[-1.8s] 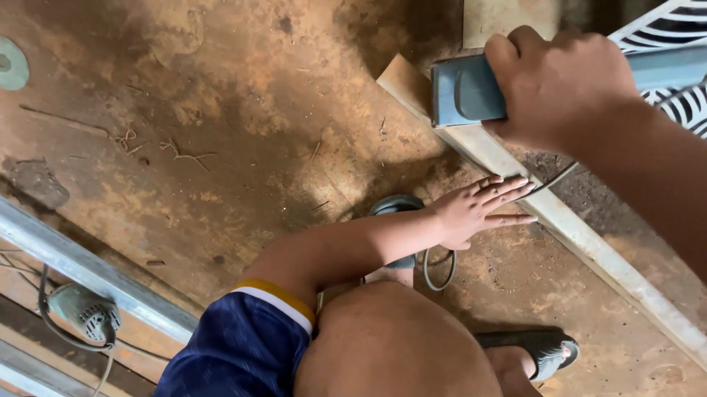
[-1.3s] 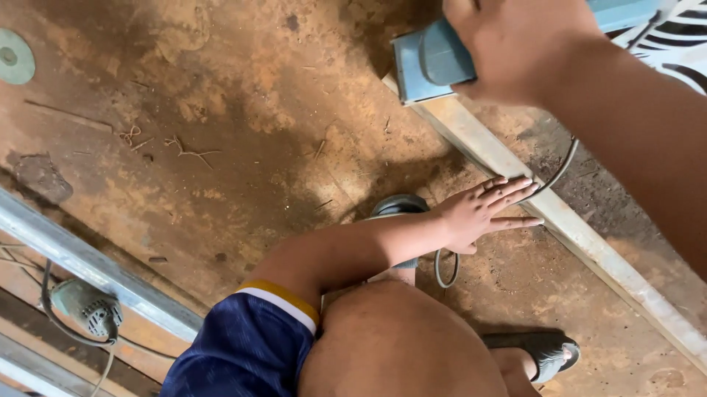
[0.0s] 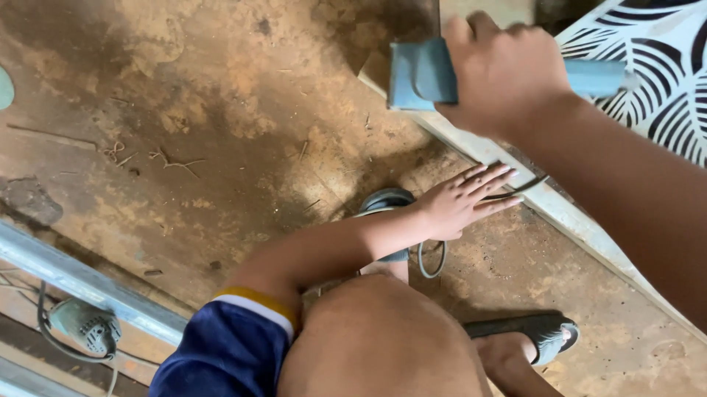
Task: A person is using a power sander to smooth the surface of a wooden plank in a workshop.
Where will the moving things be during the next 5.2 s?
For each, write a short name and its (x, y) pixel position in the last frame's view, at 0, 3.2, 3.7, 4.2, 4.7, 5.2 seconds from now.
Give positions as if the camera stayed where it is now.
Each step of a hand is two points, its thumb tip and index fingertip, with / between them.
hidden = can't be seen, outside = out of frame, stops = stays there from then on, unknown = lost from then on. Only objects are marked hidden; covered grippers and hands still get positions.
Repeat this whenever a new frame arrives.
blue power sander: (481, 75) hidden (670, 264) (660, 261) (677, 270) (671, 270)
left hand: (467, 209)/(520, 196) (412, 130)/(440, 80) (448, 146)/(471, 99) (461, 147)/(480, 75) stops

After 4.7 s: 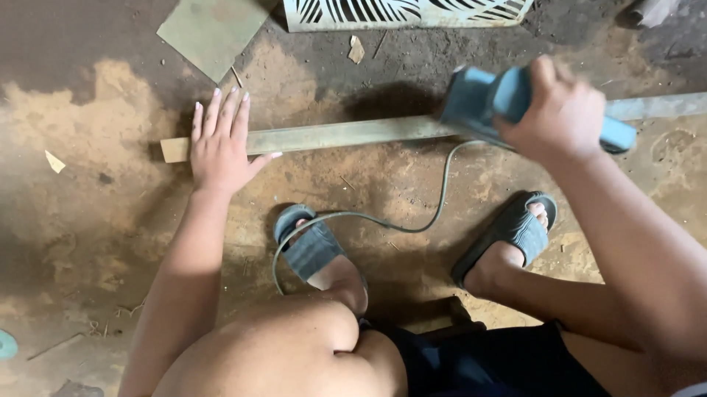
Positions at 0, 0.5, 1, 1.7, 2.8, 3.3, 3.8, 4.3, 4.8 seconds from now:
blue power sander: (525, 108) (516, 113) (507, 118) (510, 122) (470, 113) (471, 107) (444, 127) (474, 109) (480, 118)
right hand: (499, 115)/(528, 83) (489, 108)/(530, 85) (483, 121)/(514, 94) (482, 139)/(516, 102) (449, 134)/(465, 91) (442, 127)/(466, 84) (417, 145)/(437, 105) (447, 126)/(478, 85) (452, 136)/(477, 97)

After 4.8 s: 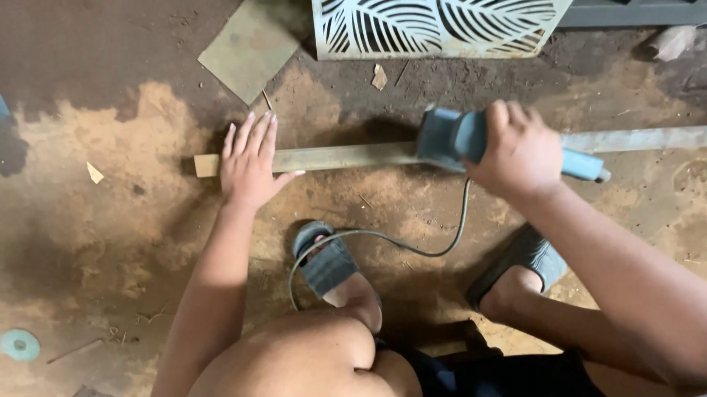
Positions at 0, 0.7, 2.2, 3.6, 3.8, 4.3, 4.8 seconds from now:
blue power sander: (497, 143) (496, 144) (427, 149) (448, 134) (411, 137) (451, 151) (434, 143)
right hand: (470, 160)/(495, 124) (469, 162)/(492, 124) (398, 166)/(405, 128) (421, 152)/(436, 112) (377, 152)/(389, 117) (428, 175)/(435, 135) (408, 160)/(420, 124)

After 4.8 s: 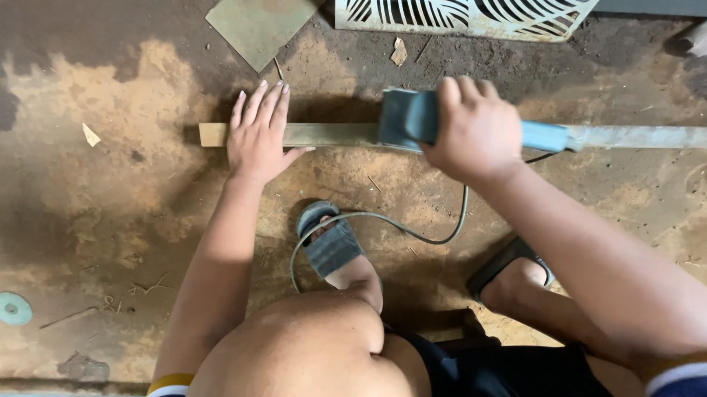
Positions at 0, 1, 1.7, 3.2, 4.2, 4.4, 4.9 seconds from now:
blue power sander: (460, 125) (492, 124) (611, 138) (596, 146) (574, 145) (566, 136) (578, 139)
left hand: (305, 152)/(287, 88) (315, 148)/(285, 87) (308, 158)/(290, 94) (293, 183)/(289, 116) (307, 175)/(292, 115) stops
right hand: (430, 142)/(447, 103) (456, 128)/(481, 97) (577, 158)/(611, 109) (556, 169)/(578, 116) (540, 172)/(549, 125) (533, 163)/(542, 116) (543, 163)/(553, 114)

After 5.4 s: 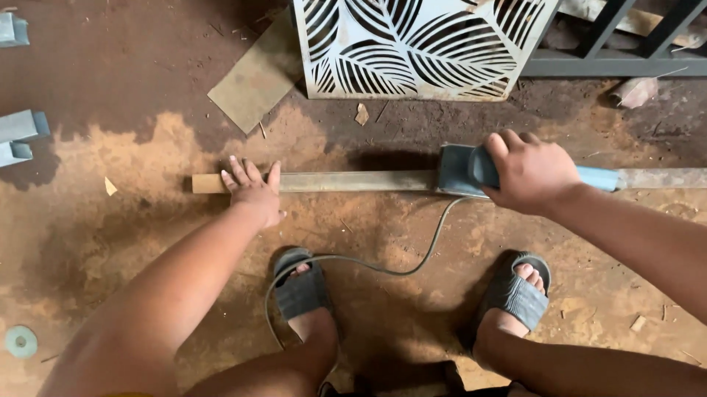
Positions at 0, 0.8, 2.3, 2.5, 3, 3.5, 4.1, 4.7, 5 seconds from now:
blue power sander: (511, 173) (485, 174) (470, 170) (468, 169) (474, 166) (477, 160) (474, 170) (472, 173) (504, 173)
right hand: (487, 196)/(497, 155) (462, 197)/(475, 149) (446, 199)/(454, 149) (445, 196)/(452, 147) (454, 194)/(462, 145) (459, 189)/(467, 136) (457, 195)/(461, 146) (455, 200)/(453, 156) (491, 193)/(478, 155)

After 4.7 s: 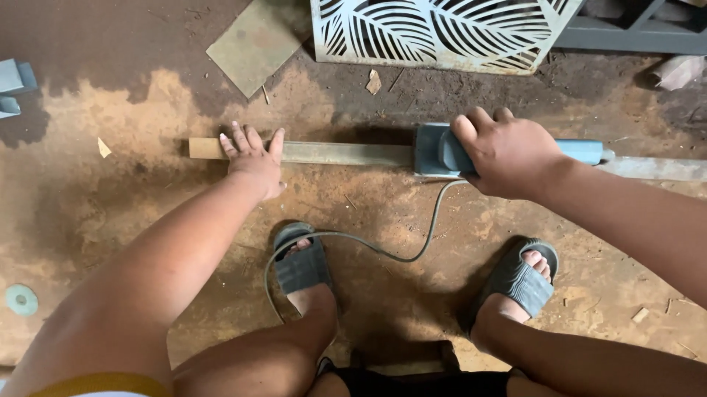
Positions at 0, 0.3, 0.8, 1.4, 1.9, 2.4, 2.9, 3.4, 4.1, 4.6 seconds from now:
blue power sander: (493, 151) (529, 154) (536, 162) (467, 153) (547, 151) (504, 157) (503, 145) (474, 155) (422, 155) (421, 154)
right hand: (470, 180)/(474, 132) (511, 174)/(501, 132) (513, 181)/(500, 138) (442, 181)/(441, 138) (508, 176)/(525, 127) (470, 181)/(482, 138) (472, 168)/(488, 122) (447, 181)/(454, 134) (387, 175)/(390, 127) (392, 178)/(395, 136)

